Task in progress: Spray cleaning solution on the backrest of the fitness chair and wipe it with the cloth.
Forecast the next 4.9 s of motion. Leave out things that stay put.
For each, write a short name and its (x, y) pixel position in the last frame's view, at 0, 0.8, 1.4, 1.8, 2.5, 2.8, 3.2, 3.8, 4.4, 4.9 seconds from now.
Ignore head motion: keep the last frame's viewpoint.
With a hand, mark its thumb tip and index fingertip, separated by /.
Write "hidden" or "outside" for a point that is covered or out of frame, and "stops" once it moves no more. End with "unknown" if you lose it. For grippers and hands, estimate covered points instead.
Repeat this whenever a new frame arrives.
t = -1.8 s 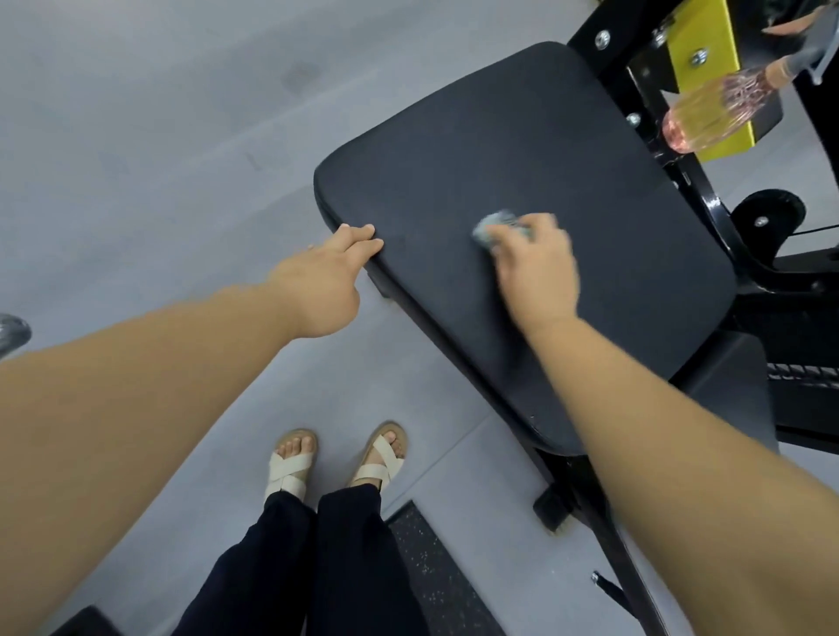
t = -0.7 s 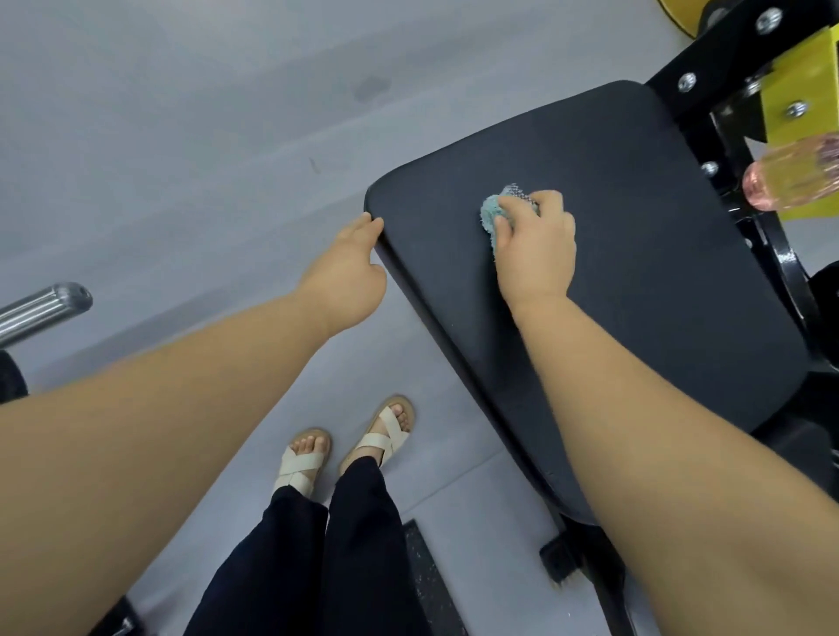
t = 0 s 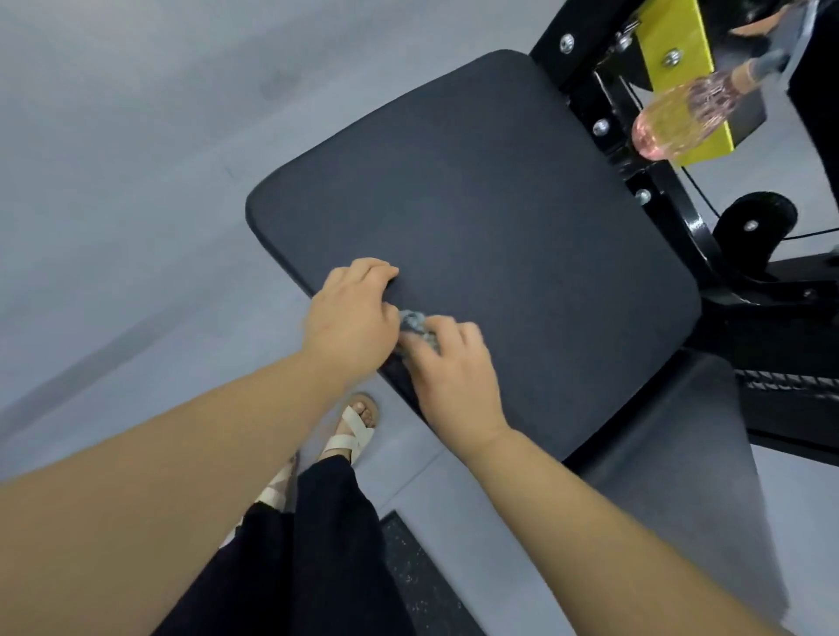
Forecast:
teal cleaning cloth: (414, 325) (487, 153) (453, 78) (390, 101) (339, 157) (424, 132) (406, 139) (454, 115) (477, 92) (474, 103)
left hand: (378, 297)/(393, 258) (282, 215)/(307, 210) (257, 164)/(281, 162) (294, 115)/(301, 107) (337, 113)/(339, 140) (443, 55)/(431, 86) (424, 66)/(411, 97) (470, 44)/(453, 77) (504, 32)/(482, 65) (511, 39)/(481, 72)
right hand: (421, 349)/(404, 325) (490, 165)/(489, 151) (454, 89)/(459, 78) (394, 118)/(384, 105) (468, 122)/(479, 105) (469, 125)/(477, 103) (470, 127)/(476, 106) (523, 108)/(532, 87) stops

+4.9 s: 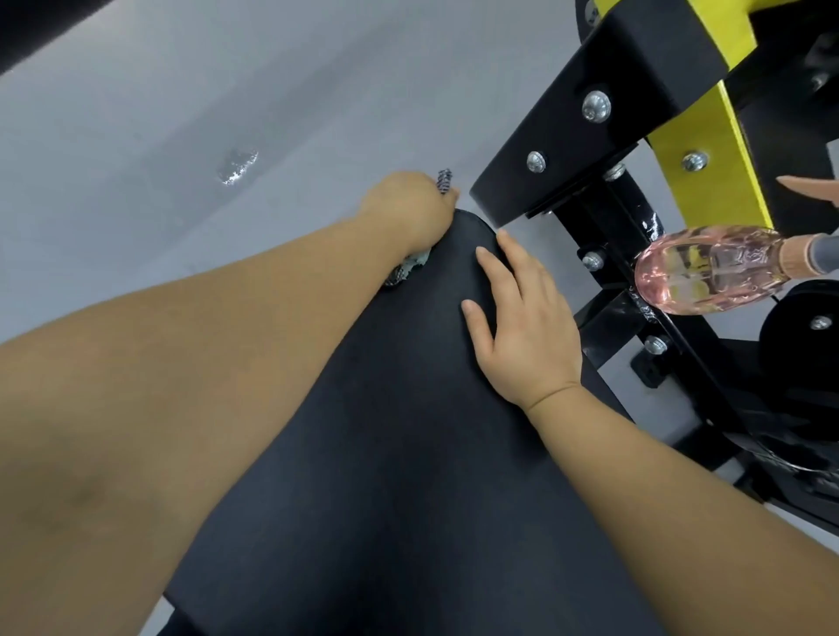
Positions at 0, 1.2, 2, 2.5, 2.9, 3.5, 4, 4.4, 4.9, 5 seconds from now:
teal cleaning cloth: (413, 261) (429, 264) (502, 294) (475, 258) (597, 422) (640, 503) (585, 442) (654, 531) (663, 559) (674, 554)
left hand: (450, 183)/(421, 215) (411, 166)/(426, 160) (440, 297)/(412, 244) (450, 347)/(439, 282) (460, 344)/(439, 285) (508, 430)/(504, 373) (539, 500)/(546, 442) (548, 542)/(559, 467) (536, 568)/(550, 488) (531, 602)/(548, 518)
right hand: (469, 297)/(486, 249) (434, 216)/(476, 192) (488, 225)/(504, 258) (481, 185)/(483, 208) (611, 370)/(614, 351) (676, 449)/(652, 450) (636, 396)/(627, 391) (710, 472)/(695, 471) (675, 549)/(731, 539) (640, 531)/(730, 541)

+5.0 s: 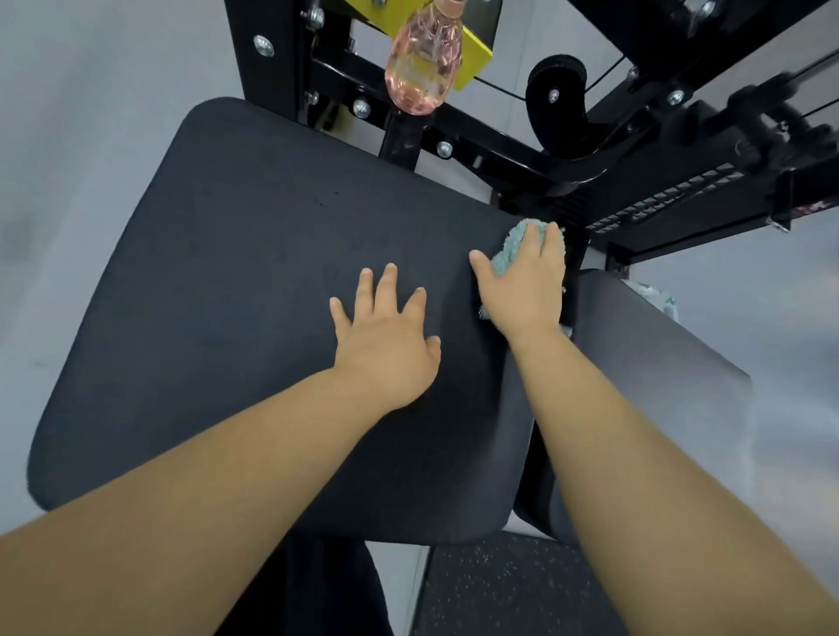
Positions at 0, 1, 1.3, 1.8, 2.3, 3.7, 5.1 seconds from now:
teal cleaning cloth: (513, 252) (531, 284) (522, 377) (507, 449) (509, 441) (446, 505) (469, 311)
left hand: (433, 327)/(418, 276) (483, 358)/(454, 292) (473, 361)/(452, 297) (442, 448)/(424, 386) (399, 493)/(398, 421) (361, 588)/(358, 540) (261, 504)/(267, 449)
right hand: (482, 248)/(537, 221) (552, 257)/(550, 262) (523, 355)/(540, 328) (506, 435)/(534, 405) (514, 433)/(543, 405) (438, 537)/(438, 488) (478, 339)/(458, 310)

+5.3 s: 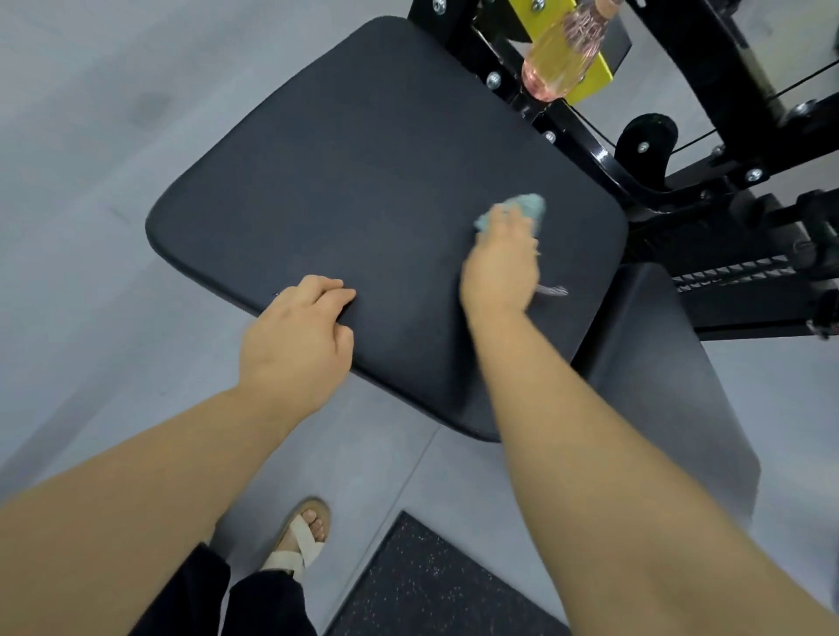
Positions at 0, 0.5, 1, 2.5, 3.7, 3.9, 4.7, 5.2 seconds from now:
teal cleaning cloth: (516, 214) (515, 192) (421, 189) (393, 377) (405, 396) (316, 336) (286, 317) (190, 258)
left hand: (330, 309)/(347, 278) (261, 260)/(270, 232) (174, 244)/(199, 210) (398, 417)/(363, 384) (419, 407)/(402, 388) (319, 342)/(304, 330) (291, 322)/(261, 311) (191, 260)/(167, 249)
right hand: (493, 238)/(502, 206) (495, 219)/(503, 186) (423, 222)/(417, 189) (415, 409)/(376, 361) (459, 359)/(452, 327) (458, 360)/(452, 327) (296, 238)/(297, 191) (288, 222)/(295, 191)

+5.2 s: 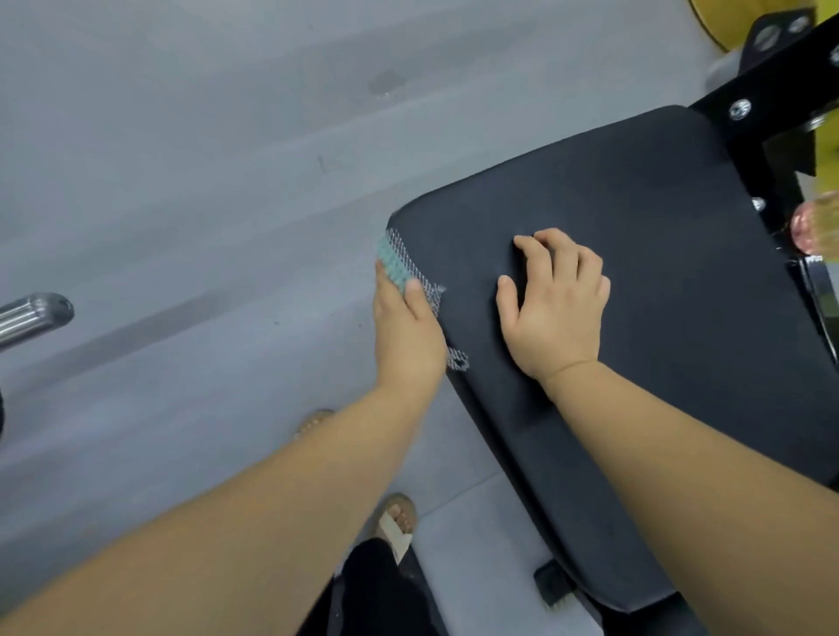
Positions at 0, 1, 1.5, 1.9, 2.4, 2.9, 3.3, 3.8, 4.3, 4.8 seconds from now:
teal cleaning cloth: (405, 266) (448, 167) (494, 178) (571, 146) (636, 130) (652, 110) (674, 79) (660, 187) (732, 238) (646, 331)
left hand: (410, 273)/(387, 246) (489, 144)/(471, 167) (508, 143)/(488, 170) (582, 121)/(555, 153) (646, 100)/(615, 128) (699, 99)/(671, 116) (725, 117)/(716, 127) (703, 88)/(747, 90) (594, 185)/(596, 181) (546, 259)/(550, 260)
right hand: (506, 276)/(521, 246) (598, 189)/(600, 175) (611, 190)/(614, 174) (627, 188)/(633, 173) (627, 191)/(641, 171) (634, 197)/(640, 188) (680, 183)/(685, 178) (678, 154)/(731, 160) (710, 220)/(753, 215) (626, 346)/(637, 307)

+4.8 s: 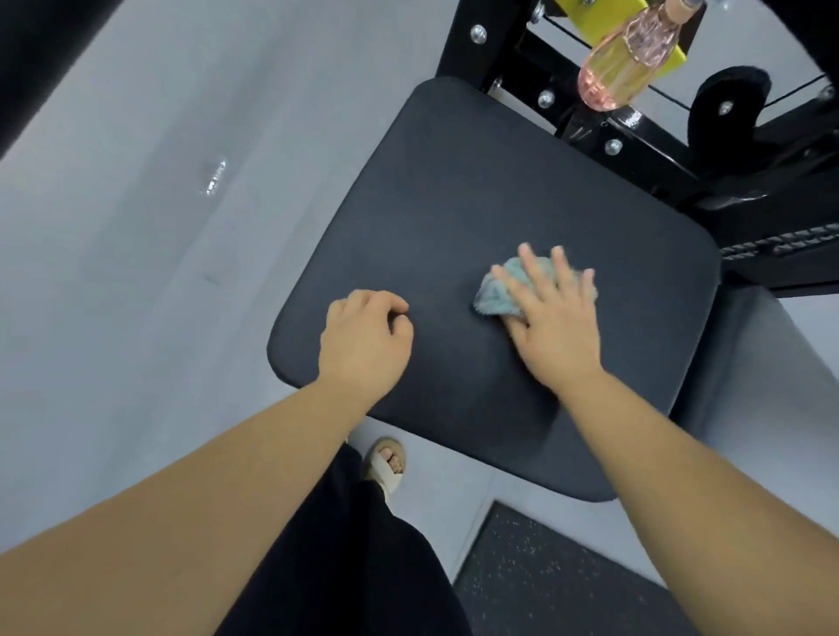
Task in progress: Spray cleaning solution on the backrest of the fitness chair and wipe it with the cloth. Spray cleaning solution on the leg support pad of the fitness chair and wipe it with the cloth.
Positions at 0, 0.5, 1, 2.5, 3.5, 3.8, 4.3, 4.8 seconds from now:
teal cleaning cloth: (514, 287) (550, 331) (413, 376) (420, 134) (501, 117) (474, 109) (179, 57) outside
pink spray bottle: (629, 56) (629, 56) (629, 56) (629, 56) (632, 49) (594, 51) (287, 86) outside
left hand: (394, 310)/(402, 298) (432, 364)/(427, 344) (332, 360)/(327, 331) (363, 162)/(365, 180) (511, 57)/(503, 65) (482, 48)/(473, 62) outside outside
right hand: (506, 310)/(498, 271) (552, 353)/(537, 311) (419, 412)/(387, 373) (421, 149)/(412, 100) (640, 14)/(659, 10) (607, 2)/(639, 18) outside outside

